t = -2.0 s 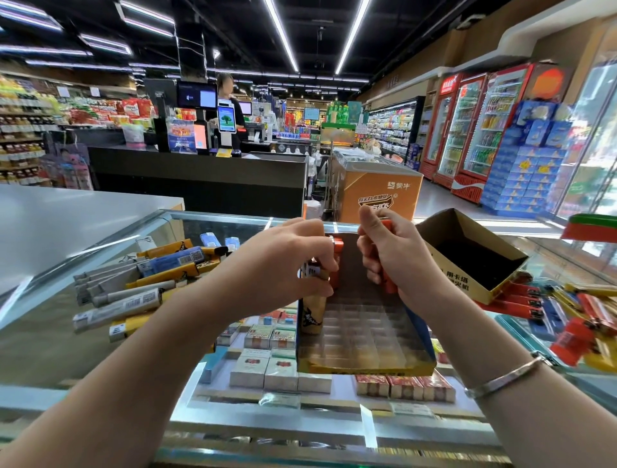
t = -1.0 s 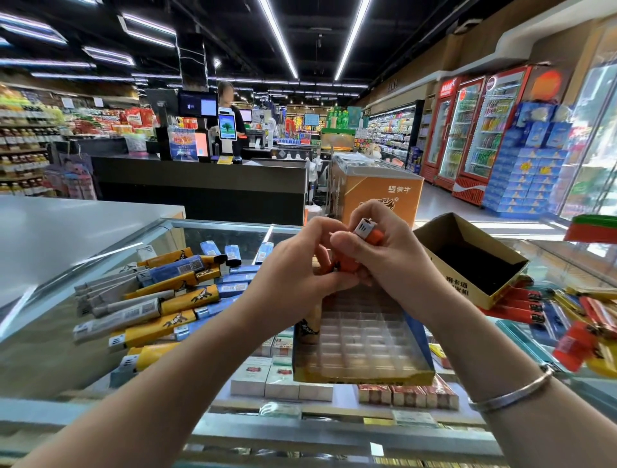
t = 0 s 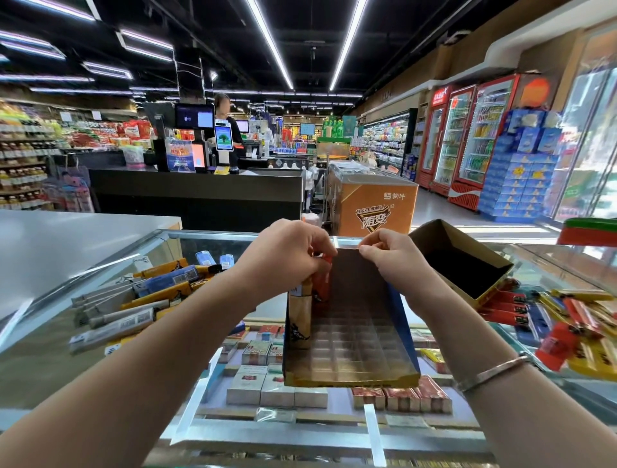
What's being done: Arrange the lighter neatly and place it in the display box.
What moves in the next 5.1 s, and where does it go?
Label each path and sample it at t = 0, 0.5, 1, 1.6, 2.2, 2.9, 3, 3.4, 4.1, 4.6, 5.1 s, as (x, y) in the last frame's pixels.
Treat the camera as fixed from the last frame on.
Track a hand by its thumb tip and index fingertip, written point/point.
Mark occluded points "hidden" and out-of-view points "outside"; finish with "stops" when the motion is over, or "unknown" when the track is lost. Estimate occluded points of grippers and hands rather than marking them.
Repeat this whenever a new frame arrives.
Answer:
blue and yellow lighter display box: (349, 318) (348, 319) (348, 318) (312, 316) (309, 315) (303, 310) (304, 309) (303, 309) (320, 312) (335, 322) (335, 322)
orange-red lighter: (323, 275) (324, 281) (276, 283) stops
orange-red lighter: hidden hidden (403, 285) (387, 276) (377, 272) (370, 250) (368, 245) (377, 243) (395, 240) (344, 243) (338, 231)
tan lighter: hidden hidden hidden hidden hidden hidden hidden hidden (407, 244) (362, 249) (352, 246)
orange-red lighter: hidden hidden hidden hidden hidden hidden hidden hidden (418, 243) (376, 244) (370, 245)
left hand: (330, 263)/(342, 254) (326, 255)/(340, 257) (337, 280)/(338, 233) (290, 271)/(304, 249) (281, 270)/(298, 248) (270, 265)/(285, 245) (271, 265)/(286, 245) (272, 265)/(287, 246) (295, 233)/(305, 244) (329, 250)/(326, 226) (339, 262)/(327, 246)
right hand: (359, 243)/(355, 247) (359, 243)/(354, 246) (370, 241)/(362, 246) (386, 267)/(385, 262) (381, 282)/(379, 274) (361, 268)/(364, 256) (361, 259)/(362, 247) (348, 272)/(344, 269) (377, 248)/(385, 246) (339, 240)/(334, 239) (335, 232)/(328, 227)

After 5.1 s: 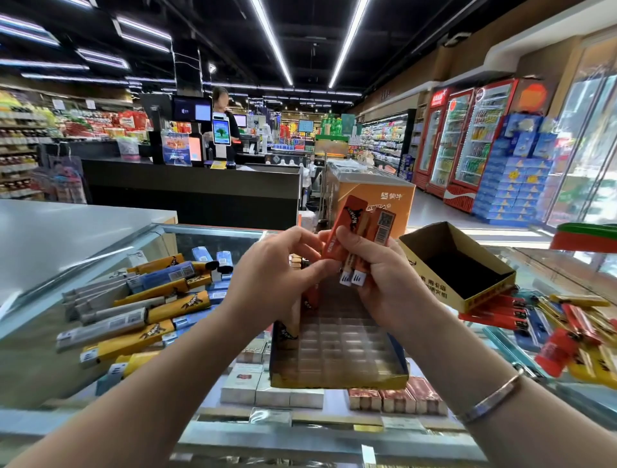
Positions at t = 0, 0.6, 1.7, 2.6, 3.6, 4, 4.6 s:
orange-red lighter: (342, 232) (326, 271) (312, 293) stops
tan lighter: (356, 247) (387, 240) (359, 246) (323, 257) (290, 323) stops
orange-red lighter: (374, 246) (403, 233) (390, 236) (375, 242) (367, 237) (375, 232) (342, 257)
left hand: (342, 263)/(330, 247) (322, 250)/(328, 229) (334, 269)/(343, 252) (319, 232)/(322, 210) (307, 297)/(305, 290) (304, 299)/(304, 292) (333, 266)/(337, 232)
right hand: (339, 233)/(330, 227) (370, 218)/(368, 224) (355, 224)/(350, 217) (345, 230)/(339, 242) (340, 235)/(338, 252) (346, 224)/(340, 242) (337, 283)/(338, 260)

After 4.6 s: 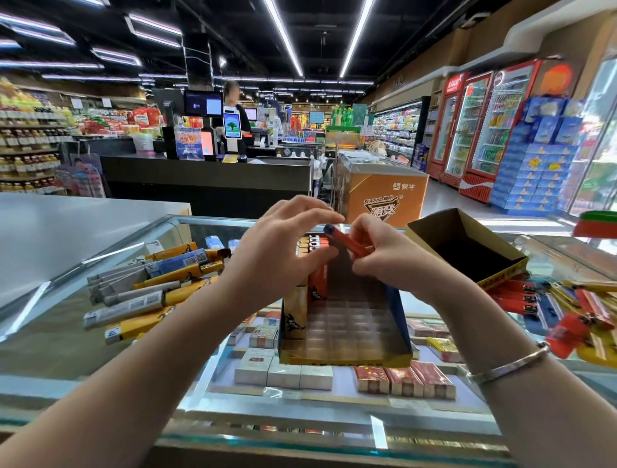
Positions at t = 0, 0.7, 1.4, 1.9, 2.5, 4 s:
blue and yellow lighter display box: (343, 304) (343, 304) (343, 304) (343, 304) (343, 302) (313, 298)
orange-red lighter: (348, 242) (350, 227) (308, 225) (325, 257) (318, 280) (293, 283)
left hand: (338, 249)/(342, 216) (362, 232)/(368, 198) (341, 230)/(331, 214) (335, 247)/(340, 234) (331, 259)/(333, 261) (306, 268)/(310, 262)
right hand: (343, 268)/(343, 245) (370, 207)/(368, 201) (328, 262)/(327, 241) (358, 234)/(353, 232) (348, 243)/(344, 242) (382, 260)/(382, 252)

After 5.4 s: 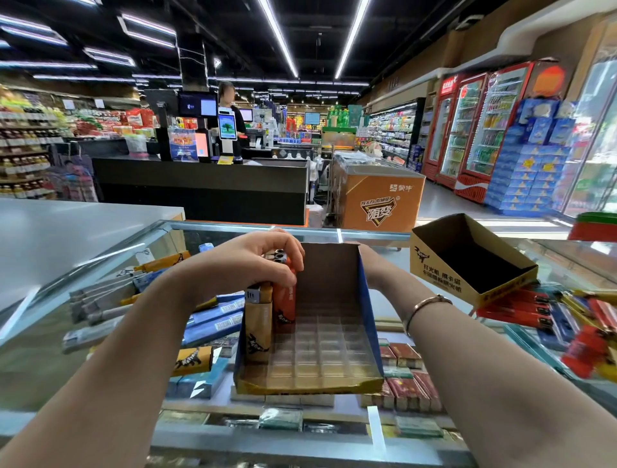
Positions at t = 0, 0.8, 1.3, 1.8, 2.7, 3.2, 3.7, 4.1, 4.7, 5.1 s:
blue and yellow lighter display box: (310, 318) (326, 322) (326, 322) (329, 322) (375, 326) (380, 322) (380, 319) (389, 336) stops
tan lighter: hidden (369, 225) (338, 219) (318, 314) (333, 367) (341, 361) (341, 361) (331, 350) stops
orange-red lighter: hidden (399, 228) (391, 241) (372, 246) (422, 258) (429, 257) (430, 258) (425, 296) (373, 298) (368, 313)
left hand: (300, 283)/(304, 273) (336, 248)/(334, 236) (321, 230)/(328, 200) (317, 266)/(314, 260) (345, 303)/(336, 286) (357, 303)/(351, 287) (350, 307)/(339, 294) (361, 320)/(353, 273) (375, 301)/(359, 282) (347, 356)/(359, 264)
right hand: (337, 259)/(332, 255) (363, 205)/(373, 196) (366, 211)/(363, 212) (372, 264)/(350, 243) (426, 273)/(401, 253) (431, 270)/(406, 253) (422, 264)/(405, 256) (416, 224)/(405, 257) (349, 300)/(346, 278) (368, 277)/(358, 254)

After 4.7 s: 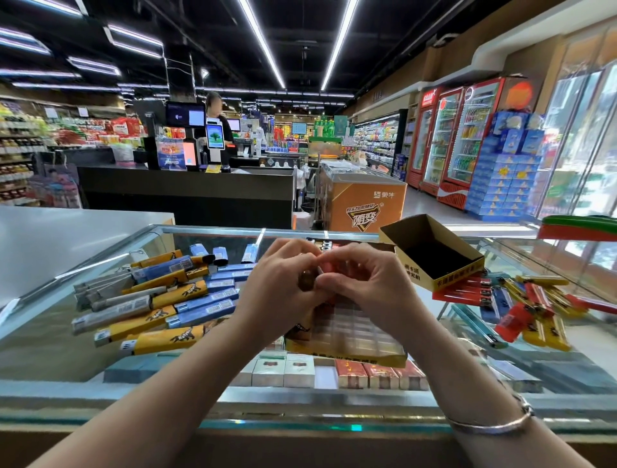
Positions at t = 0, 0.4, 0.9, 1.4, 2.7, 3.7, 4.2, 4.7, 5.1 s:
blue and yellow lighter display box: (347, 308) (346, 307) (344, 307) (333, 294) (314, 292) stops
orange-red lighter: (328, 269) (328, 283) (327, 284) (293, 279) stops
blue lighter: hidden hidden hidden hidden hidden (243, 244) (305, 203) (328, 204) (333, 231)
yellow lighter: hidden hidden hidden hidden hidden (230, 252) (293, 217) (289, 239) (280, 214)
blue lighter: hidden hidden hidden hidden hidden (220, 243) (271, 198) (266, 212) (244, 219)
left hand: (340, 282)/(328, 268) (318, 328)/(325, 251) (317, 331)/(322, 252) (304, 323)/(306, 246) (239, 321)/(234, 303) (258, 230)/(250, 210) (309, 185)/(297, 175) (291, 189)/(298, 198) (267, 191)/(264, 203)
right hand: (315, 277)/(313, 260) (335, 263)/(327, 244) (335, 260)/(333, 242) (347, 265)/(359, 238) (339, 259)/(343, 234) (343, 252)/(346, 228) (309, 231)/(313, 209) (351, 213)/(346, 197) (336, 211)/(326, 200)

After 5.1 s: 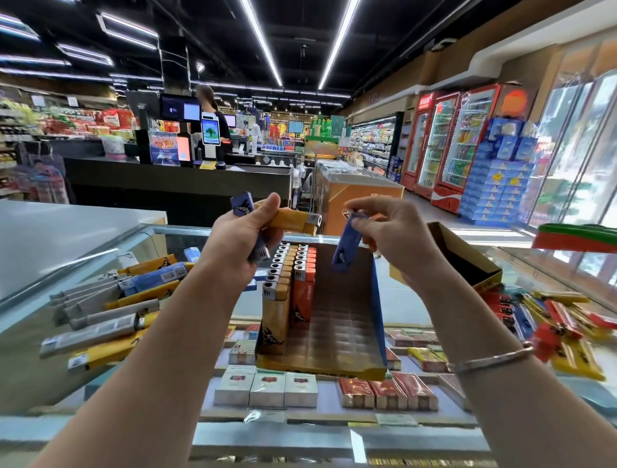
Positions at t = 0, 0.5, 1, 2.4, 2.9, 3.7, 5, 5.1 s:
blue lighter: (348, 241) (324, 270) stops
yellow lighter: (290, 221) (291, 212) (292, 211) (302, 216) (359, 202) (357, 270) stops
blue lighter: (250, 226) (253, 233) (254, 234) (258, 234) (274, 217) (303, 233) (341, 256) (336, 262)
left hand: (276, 195)/(272, 208) (278, 206)/(276, 212) (279, 207)/(277, 218) (289, 208)/(281, 213) (296, 195)/(292, 195) (310, 206)/(307, 204) (307, 253)/(299, 232) (306, 253)/(301, 237)
right hand: (351, 219)/(341, 206) (327, 251)/(322, 241) (327, 248)/(319, 246) (339, 248)/(324, 235) (374, 211)/(382, 199) (356, 251)/(348, 241) (344, 236)/(333, 221) (338, 246)/(328, 228)

